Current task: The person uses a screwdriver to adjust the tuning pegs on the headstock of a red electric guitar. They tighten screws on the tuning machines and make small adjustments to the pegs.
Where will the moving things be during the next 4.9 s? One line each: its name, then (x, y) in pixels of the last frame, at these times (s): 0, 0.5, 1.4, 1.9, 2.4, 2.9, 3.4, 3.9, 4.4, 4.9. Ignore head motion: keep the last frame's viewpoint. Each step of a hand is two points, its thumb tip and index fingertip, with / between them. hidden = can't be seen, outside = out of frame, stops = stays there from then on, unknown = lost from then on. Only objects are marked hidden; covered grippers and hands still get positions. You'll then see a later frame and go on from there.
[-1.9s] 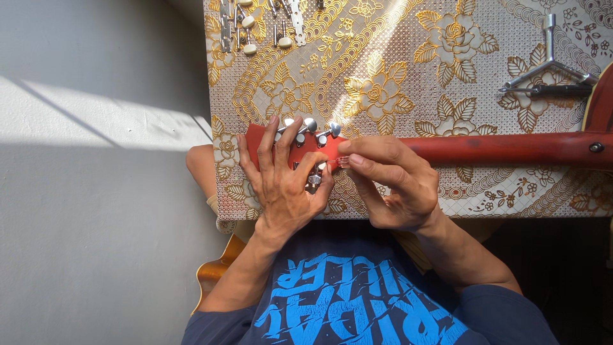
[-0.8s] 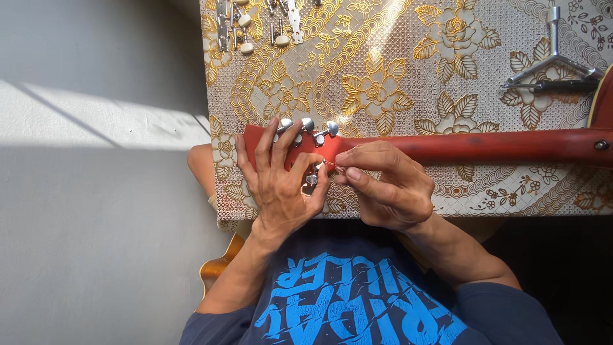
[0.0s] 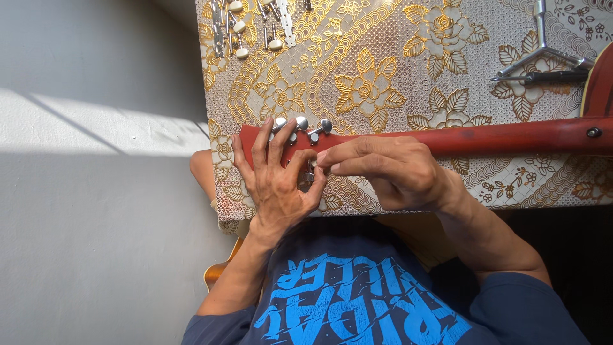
right hand: (350, 161)/(332, 176) (326, 170)/(343, 175) (355, 178)/(348, 173) (324, 184)/(337, 180) (343, 170)/(337, 166) (341, 170)/(337, 167) (325, 177)/(341, 179) (330, 172)/(334, 171) (330, 166)/(329, 168) (338, 170)/(340, 167)

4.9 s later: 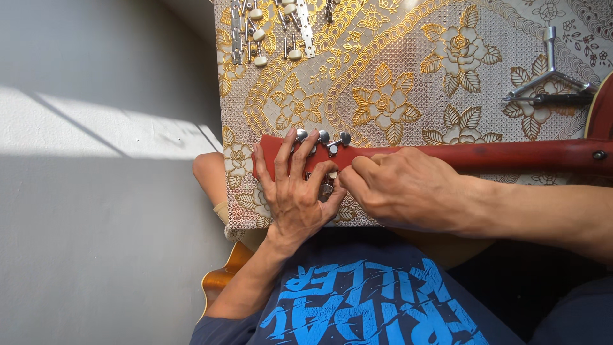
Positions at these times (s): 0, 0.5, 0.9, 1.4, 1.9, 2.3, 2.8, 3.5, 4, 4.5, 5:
right hand: (365, 184)/(366, 180) (360, 192)/(356, 188) (365, 183)/(369, 177) (377, 185)/(367, 183) (355, 183)/(362, 187) (357, 178)/(362, 166) (364, 178)/(369, 180) (372, 173)/(371, 184) (357, 180)/(360, 179) (367, 184)/(359, 174) (374, 173)/(373, 180)

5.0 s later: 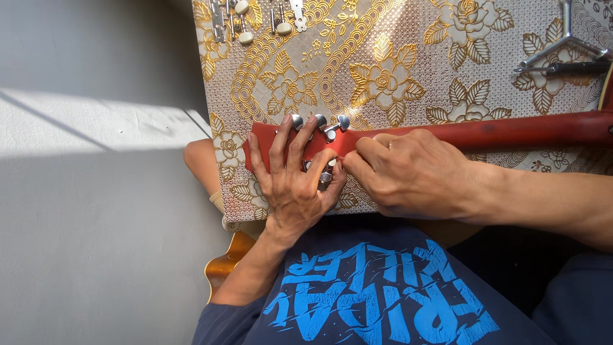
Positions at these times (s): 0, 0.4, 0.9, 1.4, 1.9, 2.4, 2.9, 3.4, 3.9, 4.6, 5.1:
small screwdriver with clear red handle: hidden hidden hidden hidden hidden (393, 164) (416, 162) (416, 99) (408, 99) stops
left hand: (341, 159)/(333, 152) (340, 170)/(332, 154) (345, 162)/(334, 152) (340, 166)/(332, 151) (346, 165)/(335, 151) (310, 179)/(303, 165) (291, 174)/(288, 162) (293, 174)/(297, 161) (289, 177)/(287, 168) (287, 178)/(280, 169) (291, 169)/(287, 167)
right hand: (373, 163)/(372, 170) (351, 173)/(358, 171) (360, 170)/(363, 167) (361, 176)/(359, 172) (368, 177)/(361, 174) (393, 175)/(400, 166) (419, 168)/(429, 161) (417, 101)/(412, 99) outside outside (342, 103)/(339, 102)

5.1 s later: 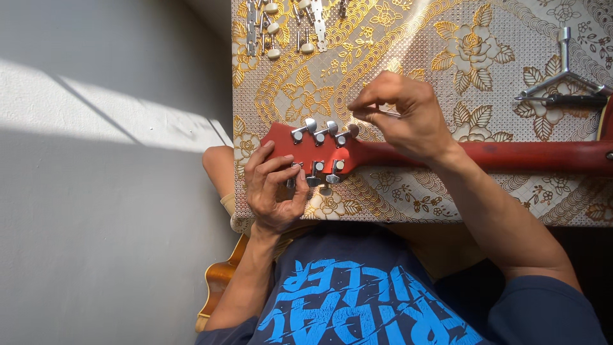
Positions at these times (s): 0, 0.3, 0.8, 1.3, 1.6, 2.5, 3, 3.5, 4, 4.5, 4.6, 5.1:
small screwdriver with clear red handle: (414, 119) (414, 119) (414, 119) (414, 119) (414, 119) (414, 119) (392, 144) (340, 167) (338, 167) hidden hidden hidden
tiny metal screw: (351, 111) (335, 140) (301, 163) (299, 165) (300, 166) hidden hidden hidden hidden hidden hidden hidden
left hand: (301, 170)/(299, 167) (299, 172)/(298, 167) (299, 169)/(298, 166) (296, 169)/(296, 167) (297, 169)/(297, 166) (297, 170)/(295, 167) (297, 171)/(286, 161) (298, 172)/(290, 158) (297, 173)/(292, 159) (295, 174)/(292, 160) stops
right hand: (353, 114)/(350, 112) (334, 133)/(332, 134) (310, 160)/(303, 161) (301, 159)/(300, 164) (300, 162)/(301, 166) (403, 129)/(408, 107) (382, 148)/(399, 141) (323, 160)/(337, 170) (323, 162)/(338, 172) (316, 179)/(319, 168) (318, 184)/(310, 175) (302, 168)/(312, 162)

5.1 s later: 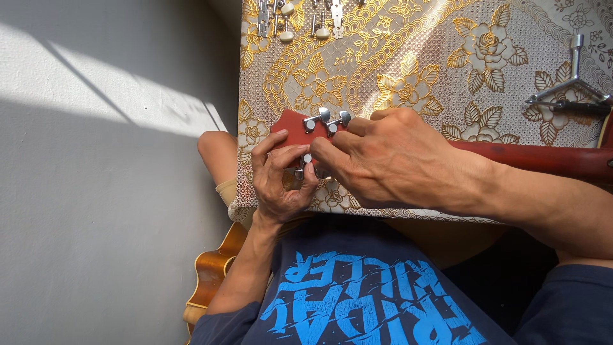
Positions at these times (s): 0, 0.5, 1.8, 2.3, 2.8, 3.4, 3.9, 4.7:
right hand: (325, 154)/(334, 148) (321, 157)/(349, 143) (315, 163)/(338, 145) (319, 163)/(342, 155) (333, 164)/(340, 165) (327, 167)/(334, 168) (337, 162)/(341, 164) (331, 168)/(329, 170)

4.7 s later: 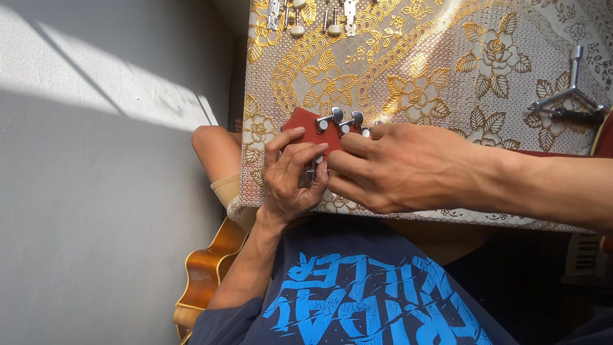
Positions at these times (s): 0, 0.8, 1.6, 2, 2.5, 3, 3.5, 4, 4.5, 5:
right hand: (350, 170)/(348, 171) (350, 166)/(351, 166) (351, 169)/(345, 154) (358, 152)/(361, 160) (351, 173)/(361, 174) (360, 164)/(358, 162) (361, 162)/(360, 158) (366, 174)/(361, 169) (355, 159)/(365, 167) (352, 173)/(360, 173)

